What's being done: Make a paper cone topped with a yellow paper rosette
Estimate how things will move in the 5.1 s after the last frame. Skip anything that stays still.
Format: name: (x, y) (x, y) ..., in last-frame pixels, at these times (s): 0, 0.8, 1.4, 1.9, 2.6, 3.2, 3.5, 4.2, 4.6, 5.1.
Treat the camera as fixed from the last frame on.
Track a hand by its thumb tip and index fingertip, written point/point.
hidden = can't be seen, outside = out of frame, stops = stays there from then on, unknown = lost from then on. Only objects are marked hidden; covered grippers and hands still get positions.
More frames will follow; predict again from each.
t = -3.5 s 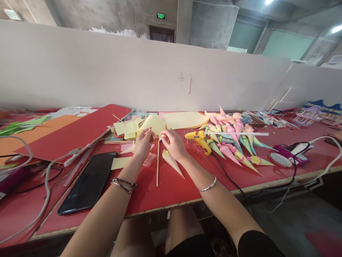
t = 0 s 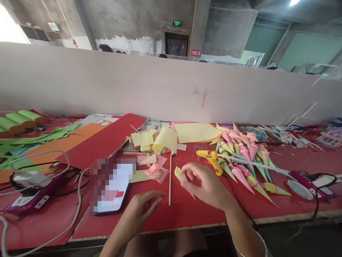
paper cone with yellow rosette: (181, 177) (172, 177) (175, 185) (179, 189) (181, 189) (180, 189) (181, 189) (181, 189) (179, 186) (179, 185)
small pink paper ball: hidden hidden hidden hidden (194, 177) (191, 179) (191, 179) (191, 179) (188, 176) (188, 175)
left hand: (160, 199)/(165, 196) (179, 180)/(176, 182) (180, 190)/(174, 188) (183, 195)/(175, 189) (183, 195)/(175, 192) (183, 195)/(175, 194) (183, 195)/(176, 193) (183, 195)/(176, 193) (181, 191)/(174, 190) (181, 190)/(173, 192)

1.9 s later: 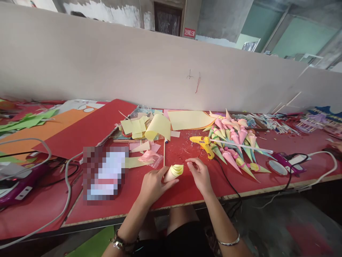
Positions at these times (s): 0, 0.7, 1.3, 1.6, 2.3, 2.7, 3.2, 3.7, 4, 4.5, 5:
small pink paper ball: hidden (187, 162) (184, 164) (183, 164) (184, 164) (181, 161) (180, 160) (181, 158) stops
left hand: (176, 179)/(168, 174) (176, 179)/(169, 177) (176, 179)/(168, 179) (176, 179)/(169, 178) (176, 178)/(169, 177) (174, 175)/(167, 175) (174, 174)/(166, 177) (173, 175)/(169, 170) (174, 175)/(170, 170) (174, 175)/(167, 181) (174, 173)/(165, 183)
right hand: (190, 162)/(186, 162) (190, 164)/(187, 160) (186, 166)/(184, 163) (187, 167)/(183, 163) (186, 166)/(181, 162) (188, 166)/(182, 158) (185, 168)/(181, 156) (185, 169)/(184, 154) (183, 171)/(185, 153) (182, 169)/(181, 156) (182, 169)/(187, 151)

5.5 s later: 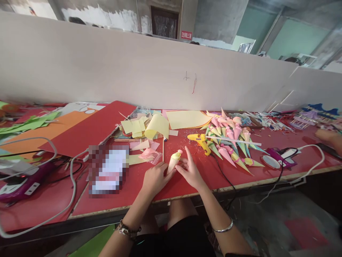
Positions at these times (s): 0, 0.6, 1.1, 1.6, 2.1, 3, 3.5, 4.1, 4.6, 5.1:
small pink paper ball: (180, 151) (172, 153) stops
left hand: (173, 169)/(166, 175) (161, 163)/(164, 159) (170, 168)/(170, 168) (168, 168)/(169, 172) (171, 171)/(169, 179) (174, 175)/(174, 181) (173, 176)/(174, 184) (176, 178)/(174, 184) (153, 171)/(150, 184) (116, 154)/(120, 153)
right hand: (177, 166)/(186, 147) (180, 164)/(179, 153) (175, 171)/(172, 160) (170, 174)/(166, 169) (169, 175)/(164, 171) (173, 179)/(165, 172) (175, 180)/(166, 176) (173, 182)/(167, 178) (192, 164)/(186, 162) (188, 164)/(183, 161)

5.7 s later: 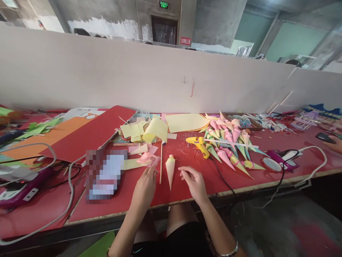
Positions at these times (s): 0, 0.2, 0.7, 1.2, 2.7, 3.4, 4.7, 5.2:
paper cone with yellow rosette: (170, 169) (170, 169) (172, 165) (170, 166) (169, 167) (166, 164) (152, 160) (154, 159)
small pink paper ball: (171, 156) (171, 156) (176, 157) (176, 154) (175, 153) (168, 149) (149, 147) (154, 145)
left hand: (154, 173)/(159, 165) (164, 171)/(164, 169) (173, 166)/(167, 171) (173, 172)/(170, 167) (175, 174)/(170, 166) (172, 171)/(173, 174) (162, 167)/(165, 166) (169, 170)/(165, 175)
right hand: (183, 171)/(178, 170) (182, 169)/(178, 166) (180, 165)/(179, 165) (175, 164)/(172, 163) (174, 166)/(177, 156) (170, 170)/(179, 157) (171, 170)/(168, 165) (171, 172)/(168, 170)

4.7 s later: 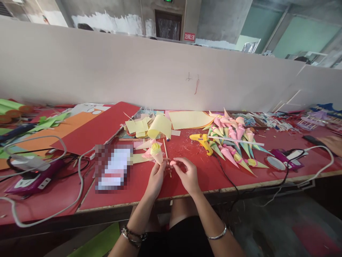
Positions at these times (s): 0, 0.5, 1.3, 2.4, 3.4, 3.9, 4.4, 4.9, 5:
paper cone with yellow rosette: (157, 154) (159, 153) (160, 153) (165, 154) (169, 158) stops
small pink paper ball: (153, 142) (158, 140) (158, 141) (166, 141) (173, 143) stops
left hand: (166, 161)/(169, 161) (172, 164)/(169, 169) (173, 166)/(168, 169) (174, 166)/(173, 171) (177, 170)/(174, 175) stops
right hand: (175, 164)/(172, 160) (175, 167)/(171, 165) (201, 155)/(198, 158) (186, 155)/(184, 161) (176, 156)/(172, 153) (178, 155)/(177, 151) (176, 157)/(172, 154) (176, 154)/(178, 151) (175, 154)/(176, 150)

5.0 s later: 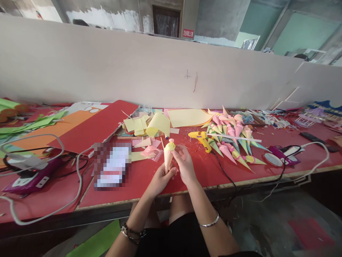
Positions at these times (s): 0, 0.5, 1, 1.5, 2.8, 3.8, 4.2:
paper cone with yellow rosette: (168, 156) (168, 155) (169, 156) (159, 152) (158, 151) (160, 151) (161, 151)
small pink paper ball: (172, 141) (170, 140) (171, 140) (159, 138) (157, 138) (160, 136) (162, 137)
left hand: (177, 168)/(173, 172) (177, 168)/(174, 172) (177, 168)/(175, 173) (170, 162)/(169, 169) (169, 163)/(171, 161) (173, 163)/(170, 167) (172, 163)/(171, 166)
right hand: (174, 152)/(175, 148) (171, 153)/(172, 148) (173, 152)/(172, 148) (173, 166)/(170, 164) (176, 161)/(170, 160) (173, 166)/(167, 166) (186, 155)/(183, 152)

